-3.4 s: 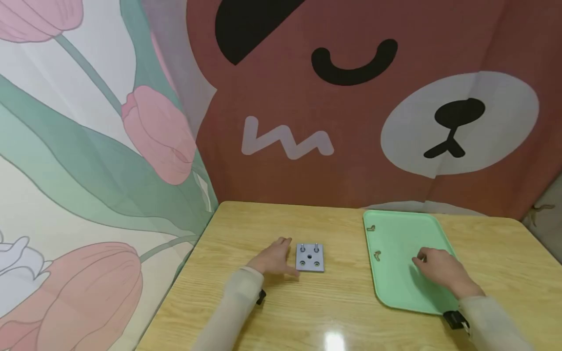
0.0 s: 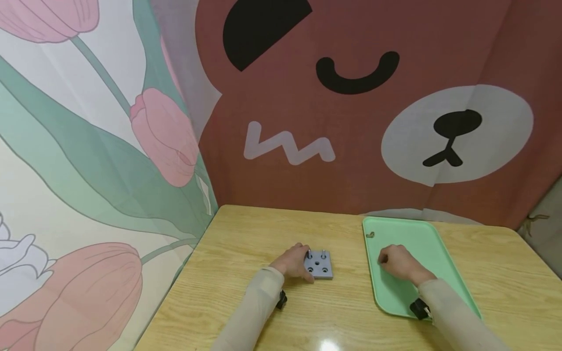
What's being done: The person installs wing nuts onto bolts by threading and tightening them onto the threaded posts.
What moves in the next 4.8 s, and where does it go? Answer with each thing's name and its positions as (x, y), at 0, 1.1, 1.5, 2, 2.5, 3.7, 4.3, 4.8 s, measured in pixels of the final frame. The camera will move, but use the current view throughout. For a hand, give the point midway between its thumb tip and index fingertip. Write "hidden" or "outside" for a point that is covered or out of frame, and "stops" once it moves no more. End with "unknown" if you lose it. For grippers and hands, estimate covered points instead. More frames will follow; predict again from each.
metal wing nut: hidden (354, 254) (337, 247) (330, 246) (326, 249) stops
right hand: (382, 264) (355, 255) (341, 249) (332, 247) (329, 247) (327, 250) stops

